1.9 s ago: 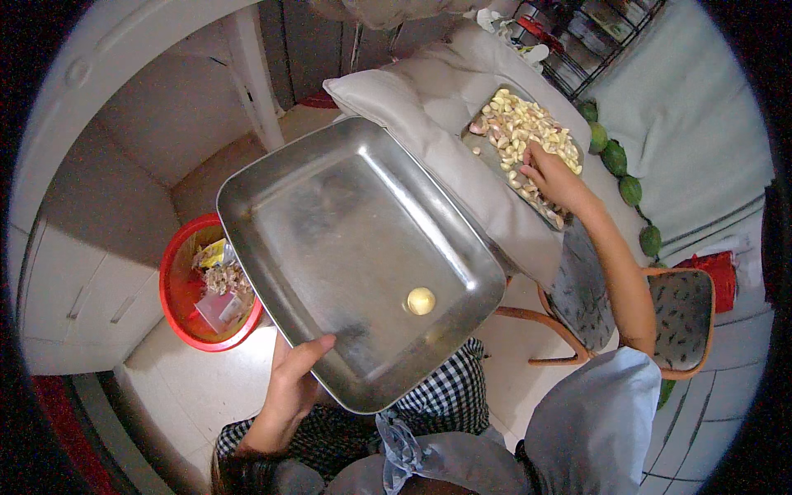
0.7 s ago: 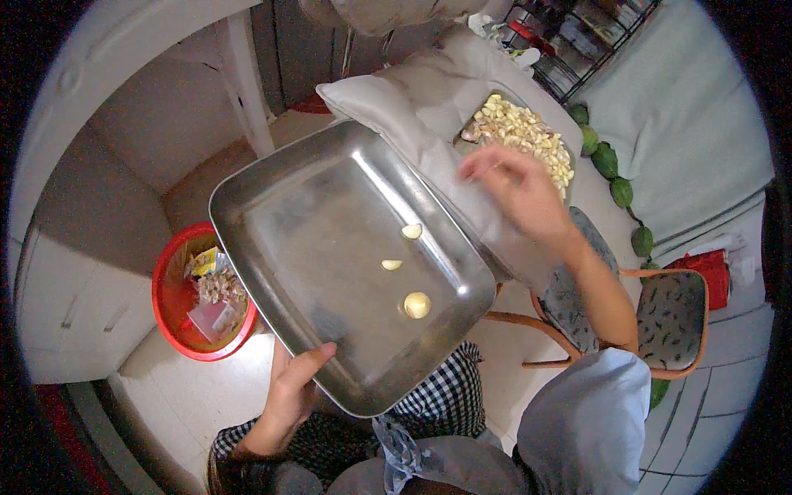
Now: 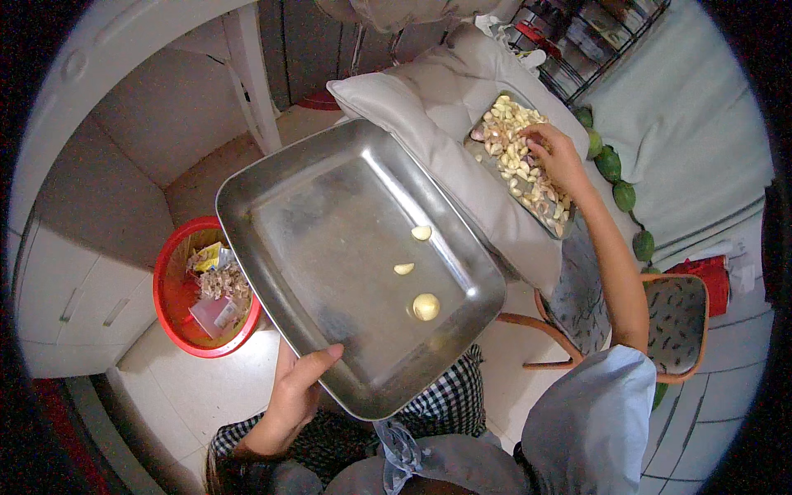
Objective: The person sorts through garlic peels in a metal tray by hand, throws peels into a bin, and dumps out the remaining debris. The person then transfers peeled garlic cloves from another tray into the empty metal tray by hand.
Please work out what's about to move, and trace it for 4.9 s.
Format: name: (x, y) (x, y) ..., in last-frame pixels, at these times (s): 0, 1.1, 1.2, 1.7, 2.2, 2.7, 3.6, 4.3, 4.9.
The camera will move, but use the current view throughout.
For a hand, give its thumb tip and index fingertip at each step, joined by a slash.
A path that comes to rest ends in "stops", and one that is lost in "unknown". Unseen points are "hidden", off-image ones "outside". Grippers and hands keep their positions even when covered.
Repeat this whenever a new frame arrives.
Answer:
handful of peeled garlic cloves: hidden hidden hidden (529, 161) (432, 219) (425, 231) (423, 249) (255, 369) (255, 369)
left hand: (334, 350)/(322, 307) (340, 345)/(324, 303) (331, 347)/(317, 306) (331, 346)/(321, 313) (339, 351)/(330, 307) (334, 349)/(325, 304) (333, 347)/(324, 302) (336, 345)/(328, 301) (302, 357)/(301, 322)
right hand: (530, 140)/(528, 130) (499, 141)/(508, 140) (507, 134)/(513, 133) (533, 133)/(503, 128) (432, 171)/(376, 190) (407, 230)/(375, 214) (392, 244)/(373, 250) (416, 214)/(408, 215) (582, 175)/(587, 157)

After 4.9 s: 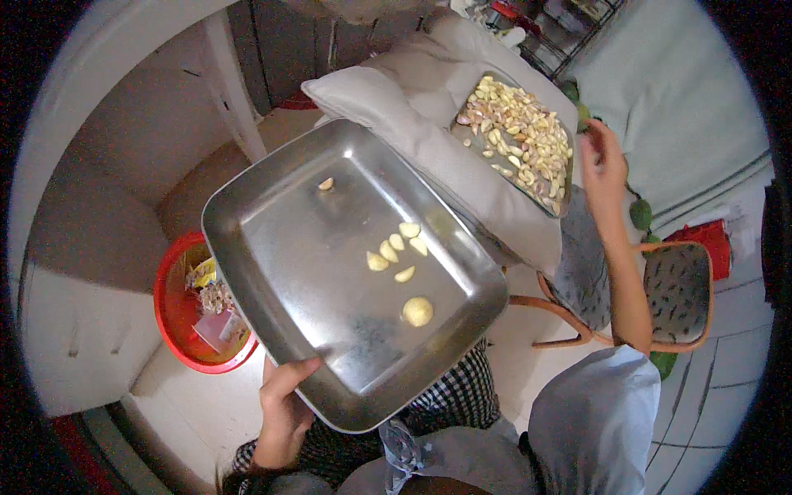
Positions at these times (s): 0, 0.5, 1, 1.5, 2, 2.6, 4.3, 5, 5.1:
large stainless steel tray: (354, 270) (249, 358) (222, 435) hidden hidden hidden (595, 173) (528, 117) (487, 86)
orange-framed chair with grey cushions: (610, 280) (610, 280) (610, 280) (589, 285) (575, 292) (575, 317) hidden hidden (541, 261)
left hand: (306, 366)/(302, 329) (238, 477)/(236, 463) unknown
right hand: (581, 152)/(586, 133) (566, 279)/(582, 258) (611, 350)/(611, 335) (645, 316)/(647, 311) (646, 319)/(643, 309) (648, 342)/(645, 336) (636, 187)/(606, 162) (536, 90)/(513, 96) (505, 65)/(484, 72)

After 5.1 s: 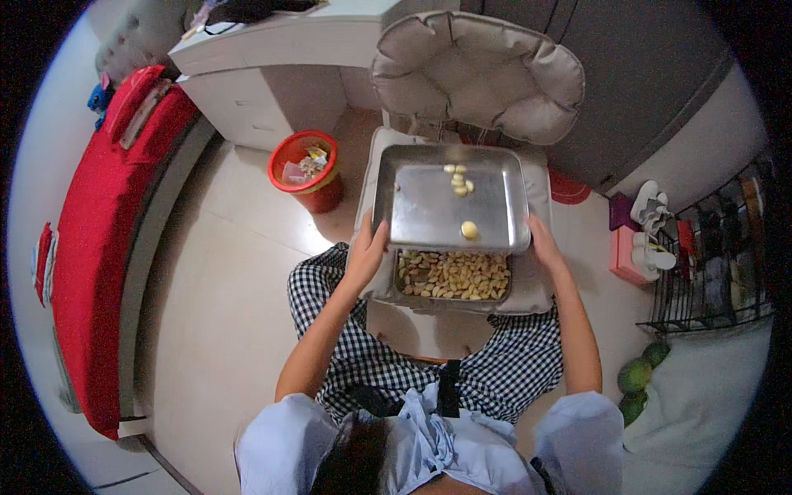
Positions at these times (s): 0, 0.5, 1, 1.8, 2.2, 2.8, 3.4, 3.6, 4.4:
large stainless steel tray: (452, 199) (451, 171) stops
two peeled garlic cloves: hidden hidden hidden hidden hidden (452, 232) hidden hidden (472, 248)
left hand: (386, 221)/(380, 203) (400, 186)/(394, 178) (430, 212)/(427, 196) (447, 249)/(458, 234) (454, 250)/(459, 238) (453, 240)/(453, 235) (461, 263)/(459, 250) (462, 259)/(463, 250) (471, 252)/(466, 252)
right hand: (526, 216)/(520, 212) (513, 187)/(512, 190) (504, 253)/(507, 243) (492, 254)/(491, 244) (493, 261)/(493, 254) (493, 261)/(495, 251) (501, 249)/(497, 253) (492, 248)/(490, 245) (485, 255)/(483, 248)

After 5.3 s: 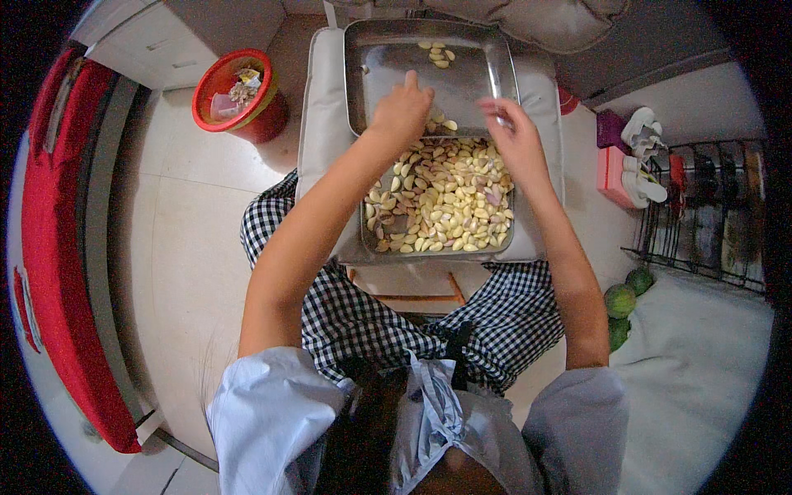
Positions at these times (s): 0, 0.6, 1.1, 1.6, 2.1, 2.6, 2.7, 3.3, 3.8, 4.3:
two peeled garlic cloves: (433, 136) (409, 105) (409, 105) (409, 105) (409, 105) (409, 105) (409, 105) (409, 105) hidden hidden
left hand: (419, 109)/(424, 94) (430, 209)/(443, 192) (421, 204)/(437, 190) (390, 147)/(399, 150) (415, 210)/(417, 199) (419, 205)/(420, 192) (419, 202)/(418, 193) (426, 127)/(427, 138) (413, 103)/(416, 93) (480, 203)/(490, 190)
right hand: (487, 120)/(482, 110) (461, 204)/(461, 184) (456, 200)/(453, 190) (477, 203)/(471, 198) (449, 212)/(440, 202) (455, 213)/(444, 206) (454, 212)/(445, 203) (508, 129)/(498, 125) (491, 95)/(480, 87) (498, 208)/(501, 183)

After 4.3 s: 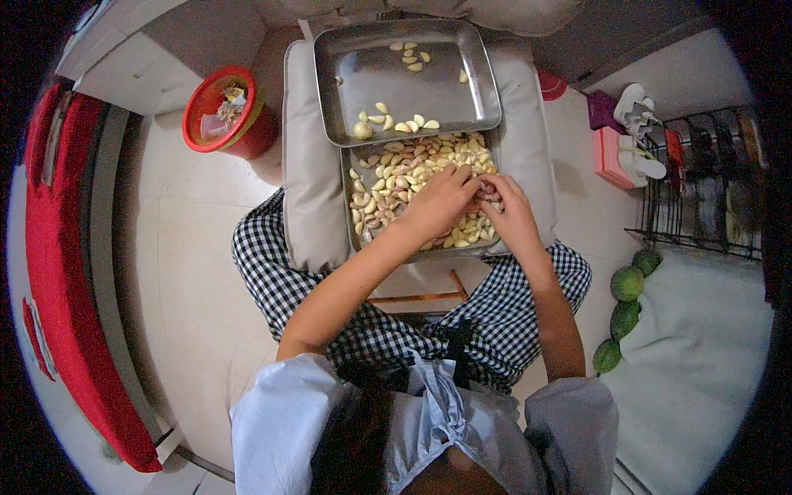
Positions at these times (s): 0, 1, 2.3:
left hand: (466, 199)/(474, 184) (459, 189)/(468, 178) (367, 149)/(384, 159)
right hand: (486, 202)/(486, 176) (515, 170)/(507, 178) (472, 169)/(463, 150)

